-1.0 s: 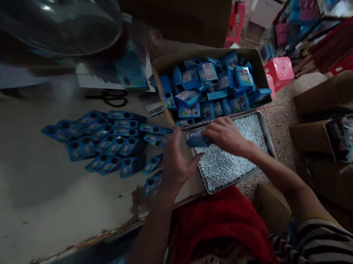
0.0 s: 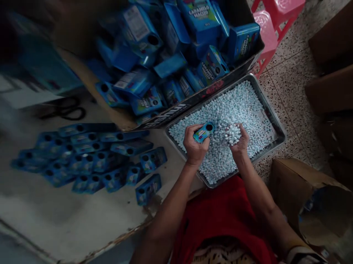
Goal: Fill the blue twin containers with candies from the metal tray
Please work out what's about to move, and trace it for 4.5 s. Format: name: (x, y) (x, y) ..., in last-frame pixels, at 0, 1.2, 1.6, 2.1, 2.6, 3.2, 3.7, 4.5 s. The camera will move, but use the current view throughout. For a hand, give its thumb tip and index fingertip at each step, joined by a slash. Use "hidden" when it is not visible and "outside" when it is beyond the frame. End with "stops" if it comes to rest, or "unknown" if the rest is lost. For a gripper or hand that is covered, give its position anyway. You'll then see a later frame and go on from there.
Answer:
blue candy container: (204, 133) (204, 137) (196, 144) (196, 144) (194, 146) (197, 146) (185, 149) (198, 149)
left hand: (207, 135)/(203, 127) (205, 141)/(202, 133) (200, 148)/(194, 142) (191, 149)/(193, 141) (198, 151)/(194, 142) (198, 150)/(193, 142) (191, 153)/(184, 146) (204, 152)/(199, 143)

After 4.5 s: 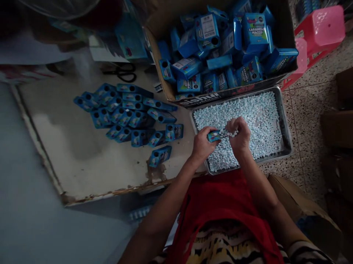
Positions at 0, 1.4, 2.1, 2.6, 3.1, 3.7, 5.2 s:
blue candy container: (215, 136) (208, 138) (173, 154) (171, 150) stops
blue candy container: hidden hidden (204, 82) (176, 90) (198, 140) (214, 130) (218, 118)
left hand: (218, 140)/(217, 131) (211, 142)/(208, 133) (177, 155)/(171, 152) (154, 152)/(167, 148) (202, 146)/(197, 137) (214, 138)/(213, 120) (220, 121)/(216, 115)
right hand: (242, 115)/(239, 130) (220, 139)/(214, 135) (204, 78)/(204, 78) (190, 108)/(177, 97) (245, 148)/(247, 144) (262, 149)/(263, 145) (226, 154)/(239, 151)

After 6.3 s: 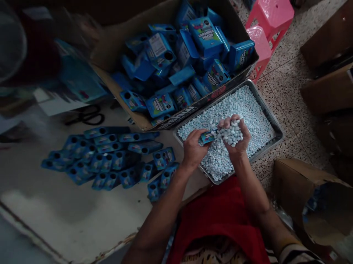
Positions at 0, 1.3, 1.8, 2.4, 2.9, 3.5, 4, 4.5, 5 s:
blue candy container: (208, 137) (211, 134) (196, 141) (197, 143) (200, 141) (205, 141) (212, 141) (212, 140) (199, 143)
left hand: (212, 139)/(209, 132) (215, 137)/(210, 131) (197, 143)/(193, 138) (199, 147)/(197, 139) (201, 145)/(197, 137) (210, 147)/(203, 138) (217, 145)/(211, 137) (214, 145)/(208, 137) (200, 148)/(193, 141)
right hand: (244, 117)/(234, 121) (246, 121)/(236, 124) (223, 126)/(227, 123) (213, 128)/(209, 136) (240, 121)/(239, 124) (231, 114)/(230, 118) (220, 126)/(219, 130) (231, 128)/(219, 123) (220, 130)/(222, 129)

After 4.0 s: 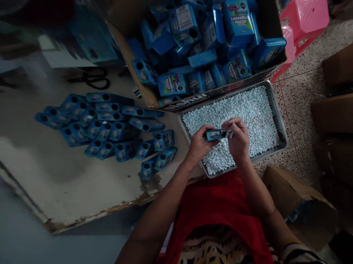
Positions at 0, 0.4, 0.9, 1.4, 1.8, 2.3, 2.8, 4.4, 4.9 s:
blue candy container: (216, 135) (214, 134) (200, 135) (67, 195) (106, 171) hidden hidden (122, 169) (122, 169)
blue candy container: (172, 84) (172, 84) (172, 84) (172, 84) (172, 84) (154, 77) hidden (209, 136) (209, 132)
blue candy container: hidden hidden hidden hidden hidden (174, 76) (198, 95) (213, 145) (216, 140)
left hand: (220, 140)/(216, 131) (217, 140)/(213, 131) (202, 140)/(197, 131) (90, 187)/(69, 202) (112, 172)/(96, 185) (139, 85)/(125, 63) unknown
right hand: (231, 122)/(228, 126) (243, 127)/(231, 120) (227, 127)/(229, 126) (246, 105)/(249, 100) (182, 82)/(184, 76) (176, 88)/(175, 71) (190, 107)/(191, 85) (224, 149)/(219, 126) (225, 112)/(222, 109)

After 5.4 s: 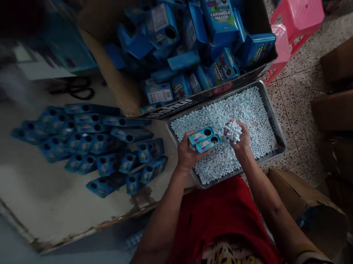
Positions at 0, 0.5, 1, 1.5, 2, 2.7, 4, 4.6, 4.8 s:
blue candy container: (201, 135) (203, 140) (204, 140) (192, 138) (198, 132) (201, 135) (188, 143) (194, 150) (190, 141)
blue candy container: (208, 144) (207, 150) (209, 149) (201, 142) (206, 139) (205, 144) (194, 151) (197, 160) (195, 150)
left hand: (213, 150)/(197, 135) (212, 154)/(203, 136) (211, 154)/(205, 136) (209, 142)/(189, 137) (214, 142)/(196, 128) (209, 148)/(199, 132) (198, 155)/(184, 141) (201, 161)/(191, 146) (201, 154)/(188, 139)
right hand: (235, 120)/(230, 123) (232, 123)/(220, 131) (229, 134)/(211, 143) (233, 144)/(237, 133) (237, 127)/(231, 130) (229, 121)/(216, 130) (212, 126)/(212, 130) (197, 130)/(191, 141) (216, 136)/(204, 146)

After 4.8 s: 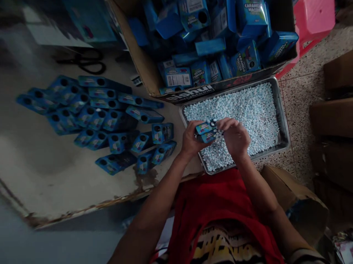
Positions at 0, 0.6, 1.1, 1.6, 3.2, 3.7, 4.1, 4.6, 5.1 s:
blue candy container: (205, 128) (204, 128) (197, 138) (202, 138) (125, 155) (17, 164) (34, 161) (53, 157) (53, 157)
blue candy container: (210, 136) (210, 138) (201, 149) (206, 148) (142, 165) (46, 161) (59, 159) (74, 156) (74, 156)
blue candy container: (211, 46) (211, 46) (211, 46) (211, 46) (211, 46) (209, 38) (225, 70) (243, 106) (225, 114)
blue candy container: hidden hidden hidden hidden hidden hidden hidden (169, 26) (182, 87)
left hand: (215, 140)/(204, 125) (216, 144)/(204, 125) (207, 155)/(195, 134) (212, 151)/(203, 134) (143, 173)/(121, 154) (76, 154)/(25, 153) unknown
right hand: (242, 121)/(228, 130) (247, 129)/(248, 127) (219, 126)/(221, 129) (212, 119)/(212, 130) (235, 122)/(237, 121) (207, 45)/(209, 20) unknown

